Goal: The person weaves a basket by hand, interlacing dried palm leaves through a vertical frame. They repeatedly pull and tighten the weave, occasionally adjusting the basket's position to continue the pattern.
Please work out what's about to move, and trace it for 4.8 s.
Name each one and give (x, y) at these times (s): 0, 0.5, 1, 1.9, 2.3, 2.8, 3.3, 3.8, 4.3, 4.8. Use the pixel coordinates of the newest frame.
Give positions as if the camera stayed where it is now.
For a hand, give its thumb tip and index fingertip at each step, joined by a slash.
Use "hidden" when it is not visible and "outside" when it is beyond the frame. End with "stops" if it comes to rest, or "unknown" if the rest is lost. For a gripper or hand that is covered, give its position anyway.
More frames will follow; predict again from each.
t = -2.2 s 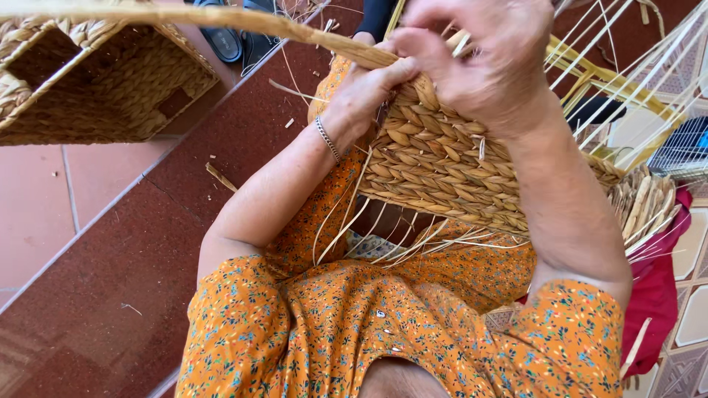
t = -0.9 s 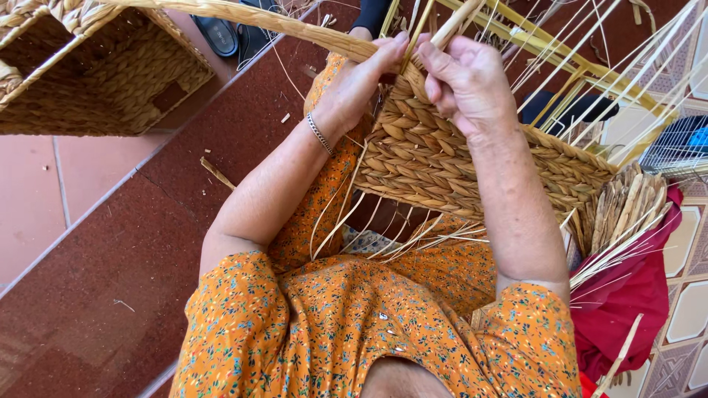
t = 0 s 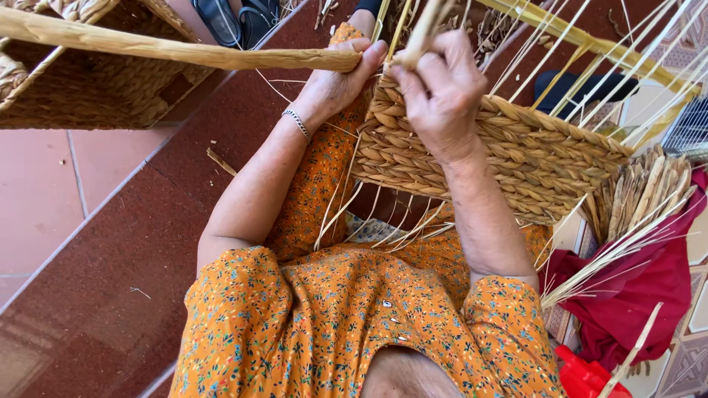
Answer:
partly woven basket on yellow frame: (481, 149) (493, 150) (505, 151) (496, 153) (487, 156) (498, 153) (509, 156) (500, 156) stops
long dried palm leaf strand: (183, 52) (199, 67) (340, 161) (599, 129) (571, 152) (549, 226) (509, 178) (513, 202) (485, 174) (544, 208)
short dried palm leaf strand: (426, 28) (447, 53) (391, 160) (415, 163) (413, 170) (422, 118) (544, 78) (493, 82) (454, 85) (500, 99)
left hand: (383, 49)/(373, 68) (387, 72)/(389, 53) (419, 49)/(416, 36) (426, 76)/(443, 53) (430, 47)/(429, 25) (440, 55)/(438, 53) (435, 101)/(447, 73) (456, 76)/(467, 50) (449, 56)/(457, 16) (457, 67)/(472, 57)
right hand: (396, 62)/(404, 64) (415, 89)/(416, 86) (412, 128)/(411, 101) (479, 65)/(491, 53) (469, 85)/(481, 96) (425, 134)/(457, 100) (501, 64)/(512, 66) (490, 80)/(493, 77) (467, 86)/(484, 98) (469, 139)/(487, 127)

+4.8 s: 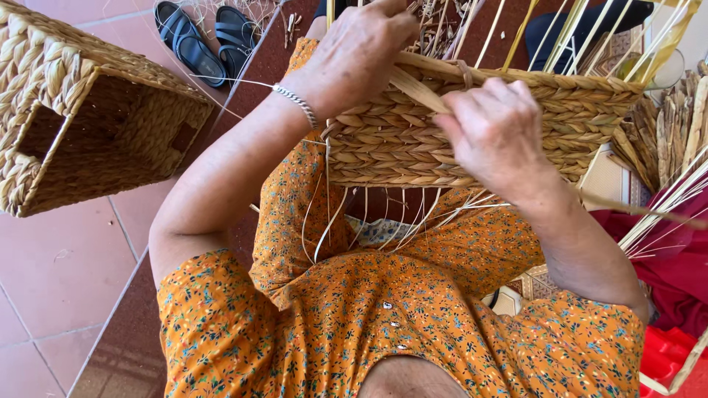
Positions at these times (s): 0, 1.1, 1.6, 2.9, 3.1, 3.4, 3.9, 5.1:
long dried palm leaf strand: (531, 171) (547, 21) (616, 39) (584, 51) (585, 92) (607, 125) (621, 131) (551, 168)
short dried palm leaf strand: (454, 69) hidden hidden (446, 118) (446, 115) (458, 82) (439, 77) hidden
left hand: (400, 50)/(411, 36) (410, 54)/(400, 52) (421, 26)/(407, 26) (412, 77)/(405, 65) (421, 33)/(410, 9) (411, 29)/outside (407, 47)/(429, 40) (428, 52)/(424, 41)
right hand: (434, 118)/(448, 101) (417, 74)/(424, 76) (472, 85)/(481, 66) (430, 52)/(463, 54) (441, 75)/(467, 87) (475, 67)/(477, 70) (462, 90)/(459, 76) (449, 62)/(480, 62)

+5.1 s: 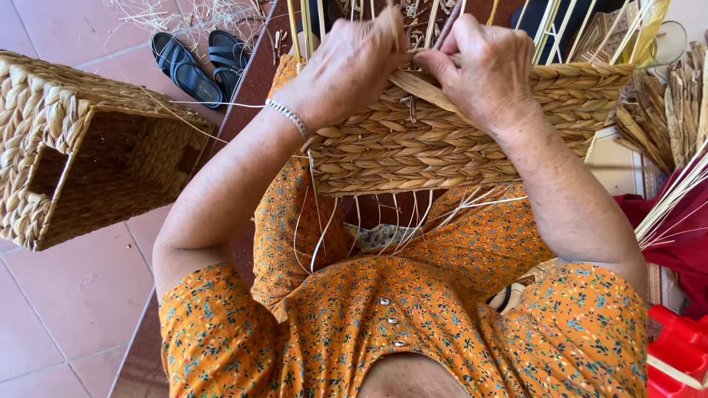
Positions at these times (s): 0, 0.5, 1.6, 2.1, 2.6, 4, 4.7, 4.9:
partly woven basket on yellow frame: (454, 124) (429, 117) (440, 101) (395, 102) (422, 109) (430, 119) (439, 122) (436, 115)
tan dried palm leaf strand: hidden hidden hidden hidden hidden (520, 83) (455, 81) (472, 117)
left hand: (398, 53)/(392, 44) (275, 14)/(280, 19) (239, 42)/(252, 49) (226, 42)/(233, 49) (272, 27)/(274, 27) (382, 45)/(377, 12) (394, 85)/(398, 57) (422, 74)/(396, 56)
right hand: (421, 60)/(452, 56) (588, 55)/(591, 54) (569, 104)/(565, 91) (643, 123)/(643, 125) outside/(707, 118) (401, 73)/(419, 60) (466, 14)/(484, 9) (486, 34)/(505, 48)

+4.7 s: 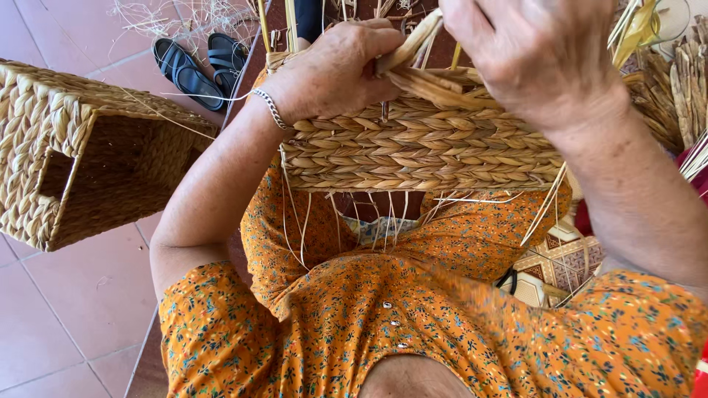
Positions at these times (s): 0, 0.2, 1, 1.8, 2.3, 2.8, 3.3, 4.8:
tan dried palm leaf strand: (454, 83) (473, 120) (537, 119) (598, 64) (511, 96) (587, 44) (594, 84) (473, 11)
left hand: (390, 89)/(392, 61) (419, 77)/(391, 59) (404, 34)/(394, 15) (415, 71)/(433, 50) (426, 53)/(428, 29) (408, 71)/(407, 55) (426, 33)/outside (421, 58)/(434, 43)
right hand: (459, 16)/(478, 8) (485, 32)/(506, 44) (447, 72)/(459, 79) (464, 33)/(475, 24) (464, 61)/(460, 47) (432, 47)/(456, 43) (477, 78)/(496, 81) (500, 29)/(494, 18)

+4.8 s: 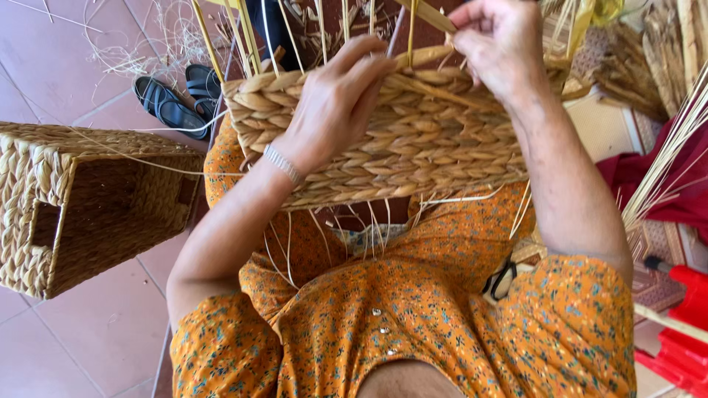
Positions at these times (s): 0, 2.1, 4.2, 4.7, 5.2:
partly woven basket on yellow frame: (393, 133) (393, 123) hidden (390, 121) (402, 108)
tan dried palm leaf strand: (431, 17) hidden hidden (565, 110) (562, 91)
left hand: (377, 72)/(387, 57) (221, 75)/(235, 87) outside (229, 81)/(246, 95) (234, 34)/(255, 50)
right hand: (460, 31)/(452, 21) (576, 80)/(569, 74) (560, 48)/(551, 46) (537, 100)/(527, 102) (578, 76)/(570, 81)

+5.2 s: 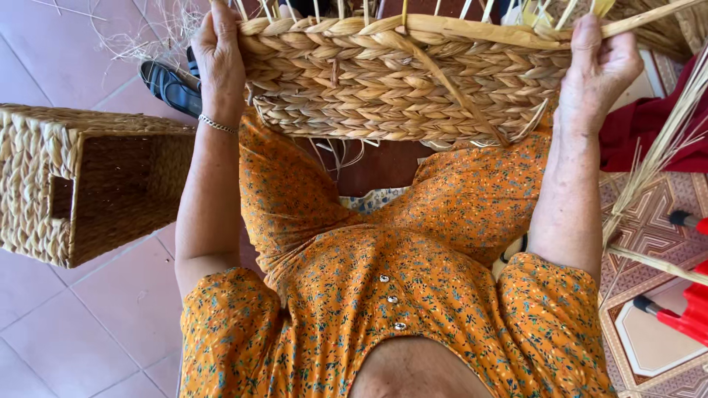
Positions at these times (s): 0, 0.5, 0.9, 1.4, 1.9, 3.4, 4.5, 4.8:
tan dried palm leaf strand: (575, 35) (565, 52) (586, 69) (595, 65) (597, 53) (525, 51) (466, 36) (526, 98)
left hand: (217, 7)/(241, 24) (380, 25)/(380, 13) (443, 12)/(451, 1) (428, 12)/outside (440, 8)/outside (408, 28)/(401, 19) (400, 58)/(438, 8) (440, 42)/(431, 25)
right hand: (593, 16)/(584, 23) (480, 101)/(498, 100) (477, 89)/(483, 86) (471, 143)/(475, 147) (464, 152)/(467, 152) (629, 175)/(641, 171) (513, 30)/(528, 19) (503, 27)/(518, 21)

